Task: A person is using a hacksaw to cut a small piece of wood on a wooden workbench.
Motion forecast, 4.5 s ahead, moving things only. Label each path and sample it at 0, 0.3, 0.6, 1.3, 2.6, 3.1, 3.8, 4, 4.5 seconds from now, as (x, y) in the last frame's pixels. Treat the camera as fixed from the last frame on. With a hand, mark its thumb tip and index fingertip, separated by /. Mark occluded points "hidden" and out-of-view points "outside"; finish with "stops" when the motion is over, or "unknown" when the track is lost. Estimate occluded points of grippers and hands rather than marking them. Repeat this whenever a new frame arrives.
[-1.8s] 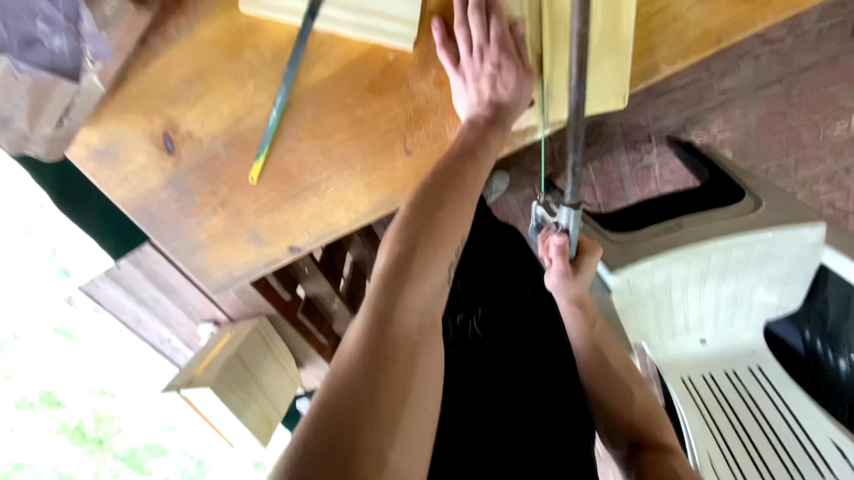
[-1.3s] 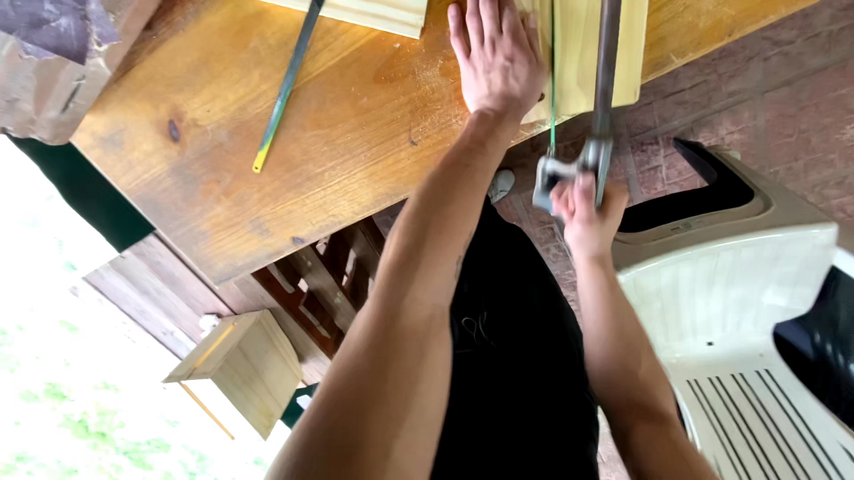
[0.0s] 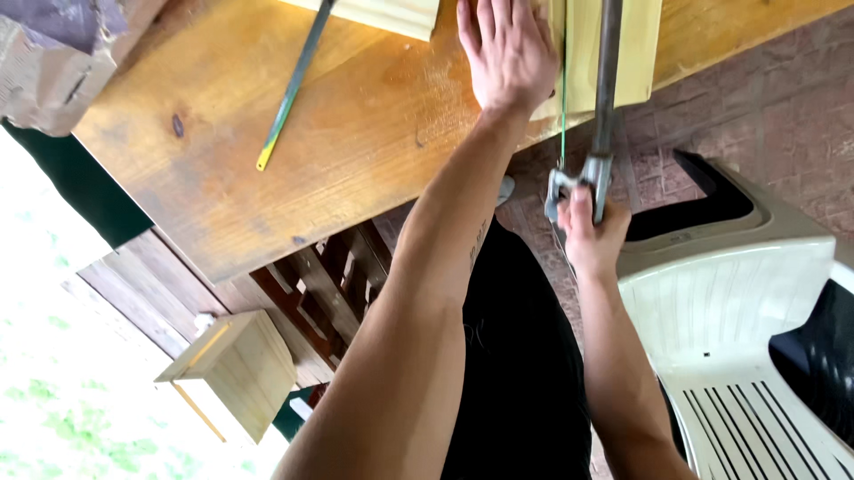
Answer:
metal hacksaw with green and yellow blade: (608, 56) (605, 88) (611, 39) (622, 28) (787, 51) (824, 40) outside outside outside
small square wooden board with a dark knot and saw cut: (588, 43) (585, 47) (591, 56) (588, 43) (590, 33) (586, 35) (510, 72) (500, 73) (458, 133)
left hand: (536, 11)/outside (537, 18)/outside (543, 24)/(533, 1) (541, 12)/outside (574, 44)/outside (565, 36)/outside (443, 103)/(439, 105) (436, 107)/(432, 110) (407, 163)/(397, 140)
right hand: (577, 192)/(566, 223) (580, 231)/(571, 265) (583, 170)/(573, 209) (612, 183)/(605, 224) (668, 255)/(639, 276) (665, 253)/(626, 279) (658, 200)/(615, 237) (638, 189)/(607, 224) (573, 35)/(602, 73)

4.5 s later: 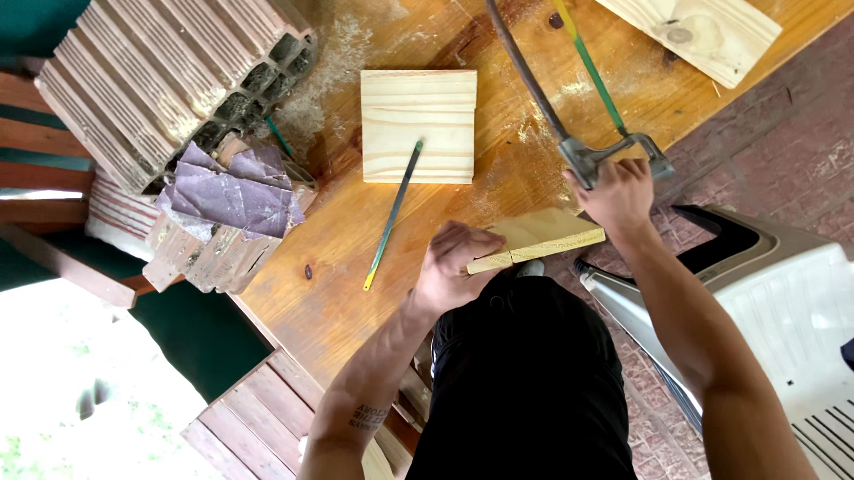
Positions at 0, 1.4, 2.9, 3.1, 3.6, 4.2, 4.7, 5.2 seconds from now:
metal hacksaw with green and yellow blade: (527, 77) (501, 99) stops
small square wooden board with a dark knot and saw cut: (534, 237) (498, 248) (529, 240) (550, 246) (570, 259) (567, 256) (552, 239) (532, 236)
left hand: (508, 259)/(500, 248) (459, 207)/(462, 228) (493, 230)/(489, 237) (497, 237)/(505, 224) (514, 246)/(547, 278) (506, 241)/(543, 281) (519, 253)/(511, 237) (503, 216)/(494, 226)
right hand: (568, 165)/(595, 181) (510, 217)/(512, 206) (601, 267)/(574, 221) (640, 251)/(583, 246) (680, 241)/(610, 249) (673, 239)/(612, 249) (628, 207)/(635, 195) (582, 189)/(568, 216)

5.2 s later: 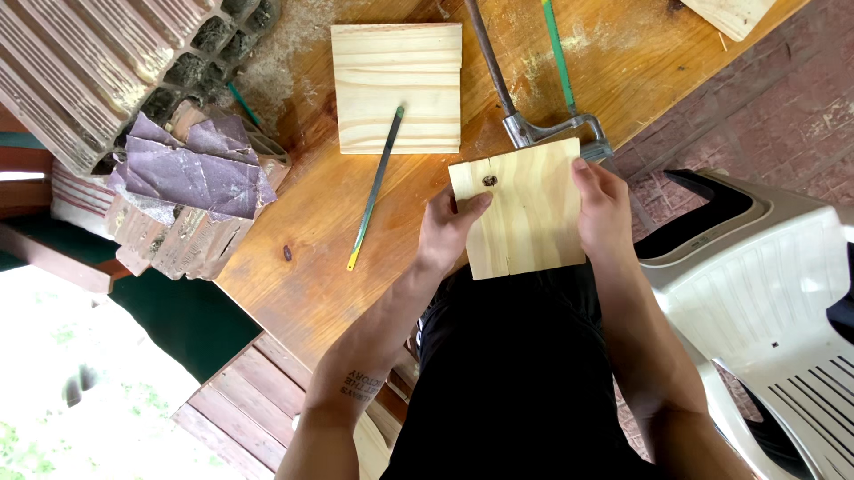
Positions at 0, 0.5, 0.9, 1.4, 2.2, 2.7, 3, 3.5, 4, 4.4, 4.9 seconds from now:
metal hacksaw with green and yellow blade: (488, 53) (488, 53) (488, 53) (491, 55) (793, 122) (650, 98) (667, 95) (676, 95) (600, 124) (455, 196) (343, 291)
small square wooden board with a dark knot and saw cut: (523, 209) (521, 209) (509, 206) (499, 197) (534, 145) (539, 149) (536, 141) (529, 172) (512, 201) (391, 300) (344, 304)
left hand: (491, 188)/(482, 200) (487, 192)/(480, 195) (481, 190)/(472, 194) (469, 210)/(459, 215) (526, 184)/(542, 185) (534, 190)/(524, 139) (557, 181)/(522, 147) (557, 204)/(518, 176) (519, 224)/(479, 233) (409, 317)/(414, 319) (370, 315)/(382, 319)
right hand: (577, 156)/(562, 186) (572, 149)/(557, 174) (559, 181)/(572, 153) (554, 170)/(555, 159) (802, 307)/(747, 298) (740, 250)/(709, 257) (778, 224)/(754, 228) (814, 206)/(783, 216) (781, 199)/(760, 207) (648, 205)/(642, 207) (453, 255)/(467, 249)

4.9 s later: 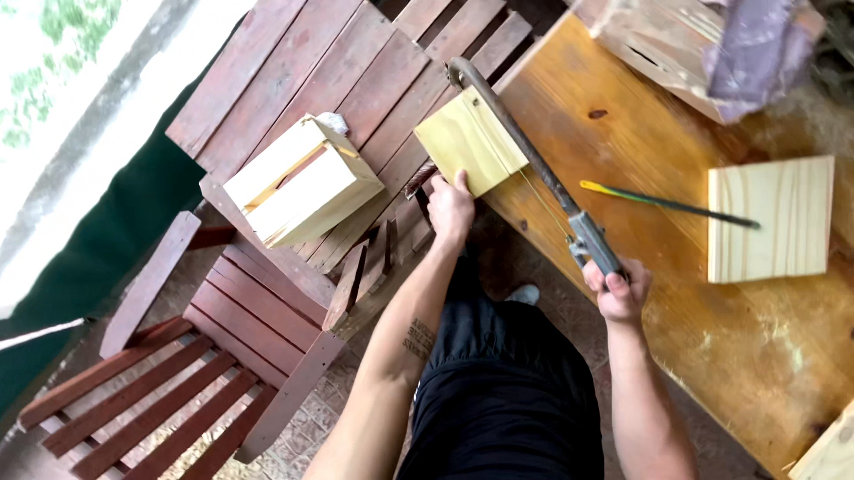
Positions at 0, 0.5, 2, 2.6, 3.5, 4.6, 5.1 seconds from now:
metal hacksaw with green and yellow blade: (527, 149) (490, 109) (485, 88) (461, 59) (454, 61) (438, 46) (438, 28)
small square wooden board with a dark knot and saw cut: (471, 140) (464, 125) (442, 107) (444, 103) (446, 102) (438, 102) (439, 100)
left hand: (462, 172)/(448, 183) (482, 143)/(449, 122) (417, 111)/(414, 132) (410, 104)/(428, 138) (467, 110)/(419, 97) (461, 110)/(422, 93) (465, 111)/(426, 91)
right hand: (610, 276)/(599, 285) (579, 214)/(568, 226) (587, 195)/(579, 204) (561, 153)/(553, 183) (532, 160)/(540, 190) (502, 124)/(520, 143) (455, 67)/(472, 92)

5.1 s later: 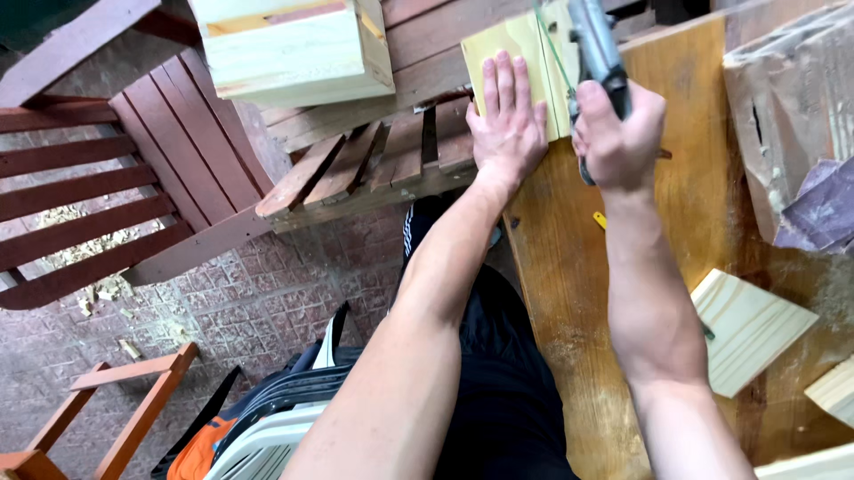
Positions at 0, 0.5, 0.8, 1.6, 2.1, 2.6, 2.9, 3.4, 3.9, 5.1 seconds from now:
metal hacksaw with green and yellow blade: (591, 27) (567, 12) (560, 19) outside (584, 17) (585, 29) (581, 34) (579, 41) (585, 49) (567, 27)
left hand: (544, 104)/(517, 59) (541, 107)/(515, 62) (543, 107)/(516, 62) (543, 107)/(519, 61) (539, 107)/(525, 65) (541, 109)/(527, 66) (541, 109)/(523, 63) (548, 102)/(527, 56) (498, 81)/(482, 90) (491, 76)/(494, 120)
right hand: (581, 87)/(579, 121) (572, 133)/(575, 173) (568, 132)/(569, 168) (571, 130)/(565, 166) (591, 167)/(580, 202) (598, 190)/(575, 216) (592, 177)/(578, 210) (592, 186)/(580, 215) (584, 201)/(565, 226) (582, 162)/(575, 205)

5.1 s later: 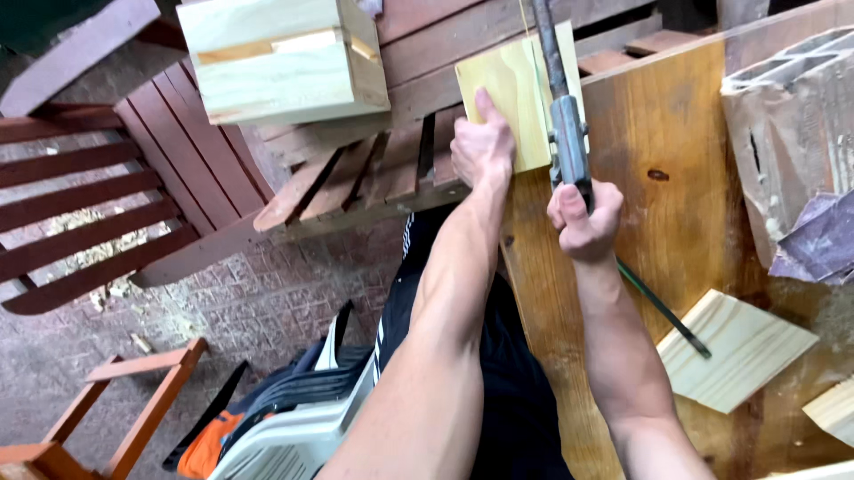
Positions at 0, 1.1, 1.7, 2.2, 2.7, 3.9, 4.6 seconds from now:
metal hacksaw with green and yellow blade: (550, 47) (546, 65) (575, 107) (576, 118) (590, 127) (598, 113) (573, 74)
right hand: (564, 187)/(561, 226) (549, 143)/(545, 187) (574, 266)/(562, 279) (582, 261)/(574, 268) (581, 271)/(565, 277) (612, 177)/(588, 217) (578, 174)/(556, 208)

